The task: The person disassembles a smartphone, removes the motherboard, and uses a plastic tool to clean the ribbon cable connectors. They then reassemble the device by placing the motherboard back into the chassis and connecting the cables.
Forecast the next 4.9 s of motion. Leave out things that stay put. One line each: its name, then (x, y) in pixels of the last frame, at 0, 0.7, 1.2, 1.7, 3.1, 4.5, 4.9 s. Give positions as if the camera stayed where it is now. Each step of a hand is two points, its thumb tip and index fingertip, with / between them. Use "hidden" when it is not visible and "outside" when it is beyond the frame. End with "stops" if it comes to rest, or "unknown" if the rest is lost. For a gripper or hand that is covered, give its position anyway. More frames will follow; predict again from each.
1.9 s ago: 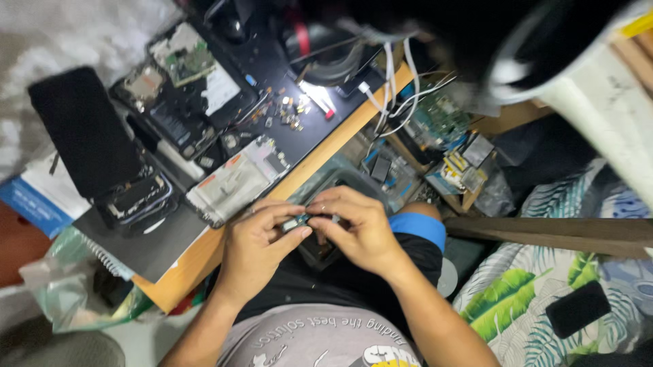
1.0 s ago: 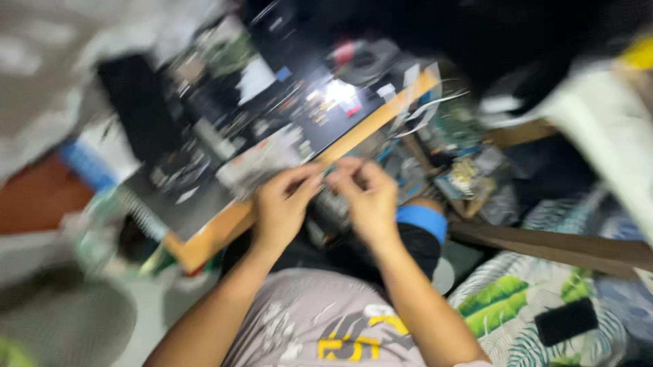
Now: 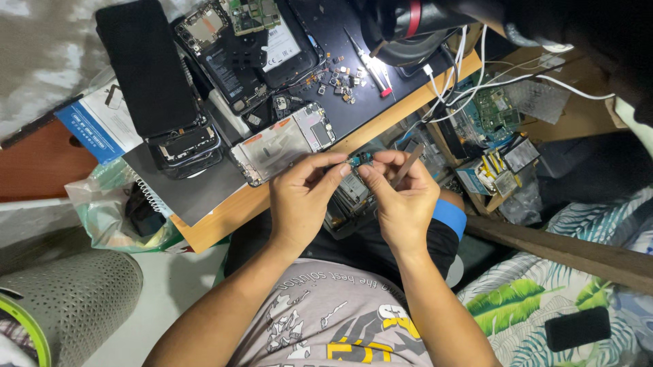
flat metal pry tool: (407, 166) (412, 171) (412, 176) (417, 185) (416, 178) (427, 176) (418, 179)
left hand: (346, 168)/(341, 156) (347, 174)/(344, 152) (347, 176)/(342, 152) (347, 176)/(342, 153) (348, 183)/(346, 161) (352, 187)/(351, 163) (352, 185)/(352, 163)
right hand: (364, 170)/(376, 155) (368, 170)/(378, 166) (368, 171)/(379, 166) (369, 174)/(382, 168) (369, 176)/(376, 155) (380, 172)/(383, 158) (371, 175)/(374, 161)

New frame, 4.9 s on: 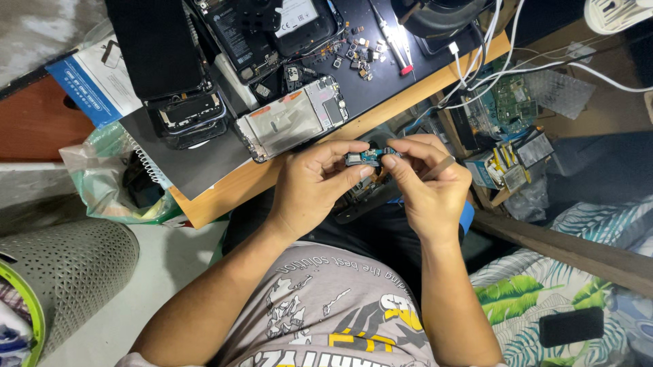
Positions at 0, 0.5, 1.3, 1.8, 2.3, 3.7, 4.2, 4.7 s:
small blue circuit board with orange ribbon cable: (371, 157) (373, 157) (369, 159) (365, 164) (347, 149) (338, 139) (323, 145) (323, 153)
flat metal pry tool: (438, 168) (439, 177) (433, 181) (423, 179) (434, 190) hidden outside hidden
left hand: (367, 170)/(369, 147) (365, 169)/(367, 148) (360, 165)/(362, 153) (361, 167)/(358, 156) (340, 149)/(341, 145) (329, 141)/(333, 138) (313, 146)/(317, 139) (312, 155)/(315, 148)
right hand: (387, 161)/(392, 146) (386, 163)/(397, 143) (385, 167)/(393, 149) (376, 171)/(379, 165) (424, 177)/(421, 162) outside outside unknown

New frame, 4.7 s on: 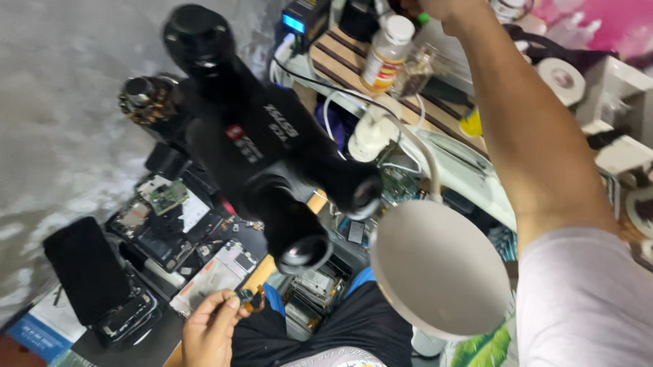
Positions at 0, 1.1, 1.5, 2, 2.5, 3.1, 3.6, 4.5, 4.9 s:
small blue circuit board with orange ribbon cable: (244, 297) (247, 295) (253, 292) (251, 292) (251, 295) (251, 295) (249, 297) (238, 292) (233, 282)
left hand: (234, 304)/(236, 296) (238, 300)/(240, 293) (245, 296)/(247, 290) (248, 296)/(249, 290) (248, 299)/(251, 293) (247, 297)/(249, 291) (249, 297)/(253, 292) (238, 290)/(242, 291) (239, 282)/(239, 277)

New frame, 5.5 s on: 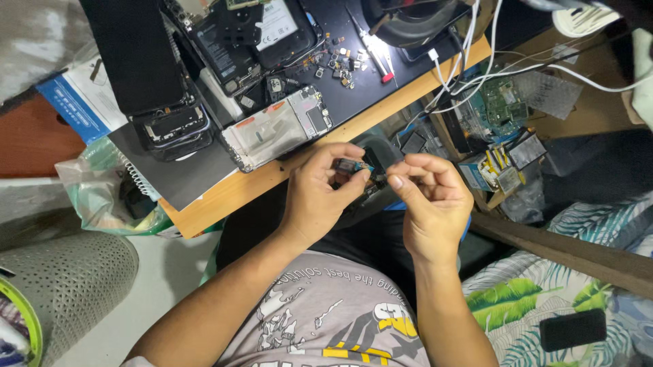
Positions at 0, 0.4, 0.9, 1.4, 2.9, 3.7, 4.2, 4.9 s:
small blue circuit board with orange ribbon cable: (355, 167) (361, 169) (359, 168) (366, 172) (366, 173) (356, 179) (361, 174) (376, 198)
left hand: (366, 175)/(361, 154) (364, 174)/(356, 143) (360, 173)/(355, 140) (366, 180)/(361, 156) (363, 193)/(360, 155) (362, 184)/(357, 166) (360, 183)/(358, 165) (368, 207)/(366, 196)
right hand: (395, 180)/(411, 159) (384, 177)/(409, 151) (390, 177)/(411, 150) (391, 181)/(411, 154) (375, 183)/(404, 163) (372, 185)/(406, 152) (372, 184)/(380, 175) (374, 197)/(387, 184)

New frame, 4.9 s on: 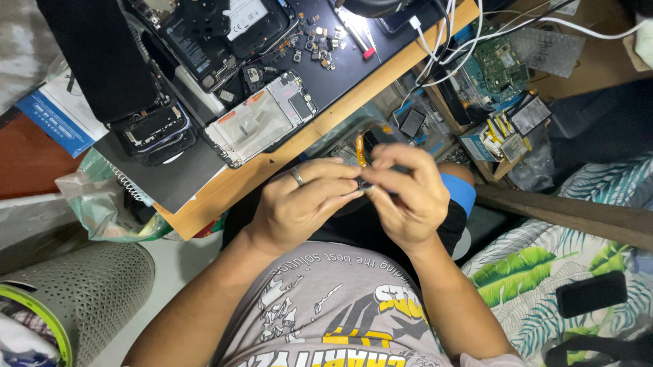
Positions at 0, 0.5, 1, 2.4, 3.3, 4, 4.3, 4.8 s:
small blue circuit board with orange ribbon cable: (362, 182) (362, 183) (355, 173) (487, 189) (471, 107) hidden hidden hidden
left hand: (355, 192)/(351, 182) (346, 201)/(352, 193) (352, 190)/(357, 181) (418, 193)/(419, 159) (294, 206)/(292, 187) (293, 208)/(291, 191) (289, 212)/(287, 197) (277, 195)/(268, 172)
right hand: (361, 181)/(372, 166) (361, 189)/(364, 187) (359, 189)/(369, 179) (499, 195)/(504, 184) (482, 103)/(475, 99) (444, 122)/(442, 105) (443, 107)/(451, 80) (419, 126)/(424, 113)

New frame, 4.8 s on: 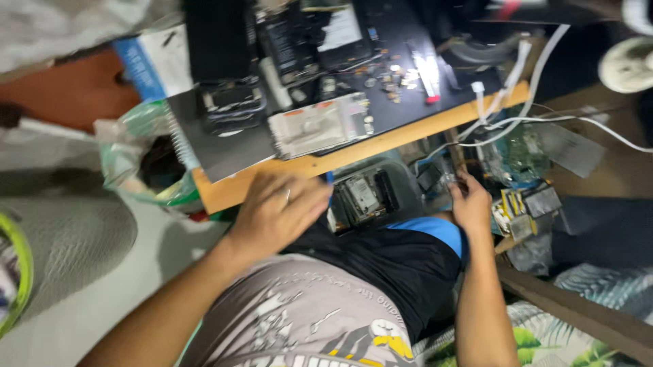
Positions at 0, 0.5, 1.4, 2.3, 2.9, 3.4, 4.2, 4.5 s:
silver phone chassis with orange tabs: (320, 124) (328, 133) (346, 155) (350, 165) (112, 181) (175, 155) hidden hidden
left hand: (322, 208)/(323, 185) (316, 171)/(313, 110) (323, 166)/(313, 130) (318, 184)/(317, 159) (93, 195)/(78, 180) (149, 159)/(155, 152) (219, 214)/(208, 209) (290, 217)/(287, 212)
right hand: (448, 186)/(456, 176) (349, 199)/(346, 184) (368, 156)/(358, 155) (358, 178)/(363, 154) (355, 208)/(358, 179) (368, 222)/(369, 204) (364, 170)/(368, 158) (327, 162)/(331, 155)

